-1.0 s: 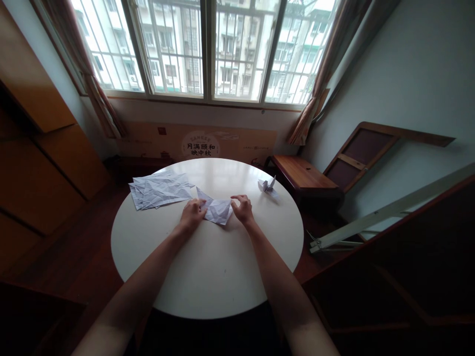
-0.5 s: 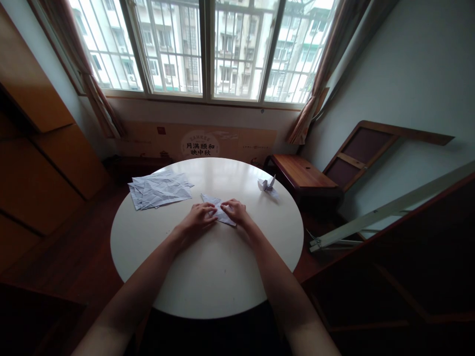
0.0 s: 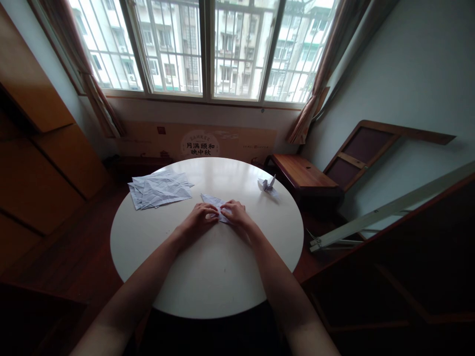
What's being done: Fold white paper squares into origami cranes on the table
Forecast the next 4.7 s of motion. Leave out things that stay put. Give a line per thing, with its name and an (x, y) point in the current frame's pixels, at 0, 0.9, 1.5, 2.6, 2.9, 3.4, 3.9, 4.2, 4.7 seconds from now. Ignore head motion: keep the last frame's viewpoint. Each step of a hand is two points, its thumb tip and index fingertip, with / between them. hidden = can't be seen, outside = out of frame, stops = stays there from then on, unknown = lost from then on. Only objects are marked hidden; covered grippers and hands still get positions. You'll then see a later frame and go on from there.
left hand: (218, 220)/(220, 217) (214, 219)/(215, 218) (214, 216)/(216, 217) (211, 213)/(213, 214) (210, 211)/(215, 206) (212, 212)/(216, 213) stops
right hand: (221, 211)/(220, 209) (222, 212)/(219, 209) (219, 219)/(217, 213) (223, 212)/(224, 216) (226, 209)/(225, 210) (231, 206)/(229, 203) (220, 213)/(216, 211) (221, 212)/(218, 210) (223, 209)/(222, 208)

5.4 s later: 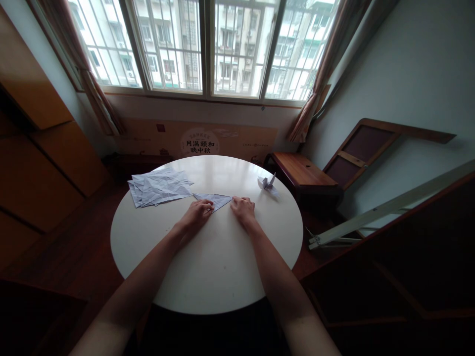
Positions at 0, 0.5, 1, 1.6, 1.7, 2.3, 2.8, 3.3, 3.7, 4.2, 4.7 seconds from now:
right hand: (231, 204)/(231, 199) (223, 205)/(220, 201) (220, 207)/(217, 205) (221, 207)/(217, 205) (221, 207)/(217, 205) (221, 207)/(217, 205) (221, 208)/(217, 204) (227, 205)/(224, 201) (232, 205)/(233, 196) (222, 206)/(220, 204) (229, 206)/(229, 199)

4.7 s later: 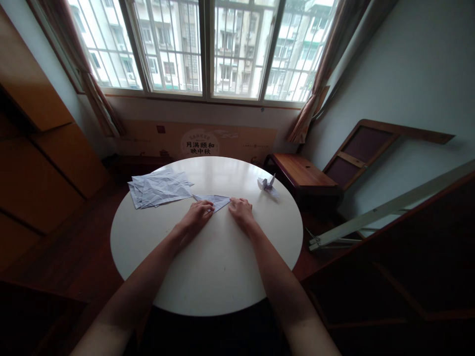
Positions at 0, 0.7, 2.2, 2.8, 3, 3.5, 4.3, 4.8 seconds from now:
left hand: (213, 212)/(215, 211) (210, 210)/(211, 207) (209, 209)/(207, 204) (214, 214)/(216, 208) (216, 215)/(219, 211) (218, 215)/(219, 211) (214, 210)/(216, 208) (217, 215)/(220, 213)
right hand: (230, 207)/(229, 200) (219, 212)/(220, 204) (221, 211)/(221, 204) (220, 212)/(221, 203) (220, 212)/(221, 203) (220, 211)/(221, 203) (220, 211)/(221, 203) (230, 206)/(231, 201)

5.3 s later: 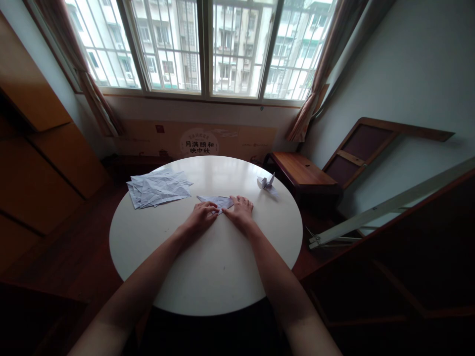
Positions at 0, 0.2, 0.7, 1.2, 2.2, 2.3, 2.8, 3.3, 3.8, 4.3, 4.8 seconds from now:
left hand: (217, 215)/(220, 213) (217, 215)/(220, 213) (217, 215)/(219, 213) (217, 215)/(219, 215) (217, 215)/(218, 215) (217, 215)/(218, 215) (215, 213)/(215, 213) (215, 213)/(218, 211) (214, 210)/(218, 208) (212, 211)/(203, 200) (211, 209)/(204, 200)
right hand: (225, 207)/(231, 197) (227, 206)/(235, 196) (233, 205)/(235, 199) (236, 203)/(239, 198) (237, 200)/(233, 198) (240, 200)/(236, 196) (224, 206)/(224, 201) stops

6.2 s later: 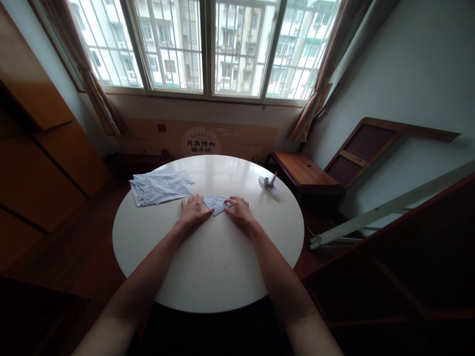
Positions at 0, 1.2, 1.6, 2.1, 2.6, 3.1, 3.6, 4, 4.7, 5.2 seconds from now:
folded white origami paper: (215, 203) (219, 203) (219, 203) (219, 203) (222, 206) (222, 205) (221, 190) (215, 189) (220, 202) (215, 194)
left hand: (213, 209)/(203, 198) (218, 214)/(220, 206) (218, 214)/(220, 206) (218, 214)/(220, 205) (216, 216)/(224, 211) (216, 214)/(223, 206) (212, 199)/(210, 192) (204, 194)/(207, 195) (207, 195)/(210, 196) (202, 192)/(202, 194)
right hand: (224, 209)/(224, 203) (225, 208)/(224, 203) (225, 209)/(224, 203) (224, 208)/(224, 203) (228, 204)/(229, 201) (228, 205)/(227, 202) (231, 195)/(229, 192) (225, 202)/(221, 198) (218, 216)/(216, 200) (221, 199)/(223, 202)

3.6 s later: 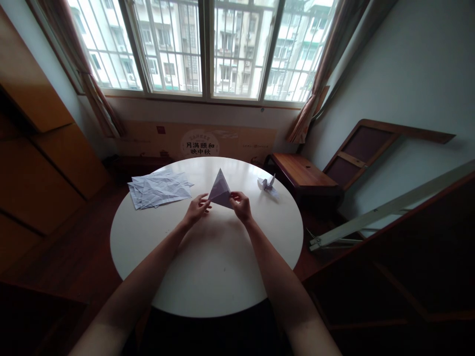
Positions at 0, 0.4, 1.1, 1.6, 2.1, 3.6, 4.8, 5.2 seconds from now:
folded white origami paper: (220, 192) (214, 191) (219, 204) (214, 196) (214, 198) (217, 203) stops
left hand: (211, 201)/(209, 194) (203, 196)/(206, 197) (206, 198)/(209, 198) (201, 195)/(201, 196) (201, 194)/(200, 196) (214, 213)/(212, 203) stops
right hand: (230, 197)/(228, 194) (224, 204)/(220, 200) (217, 218)/(215, 202) (220, 201)/(222, 204) (226, 200)/(228, 191) (226, 208)/(223, 209) (229, 204)/(229, 209) (232, 203)/(232, 210)

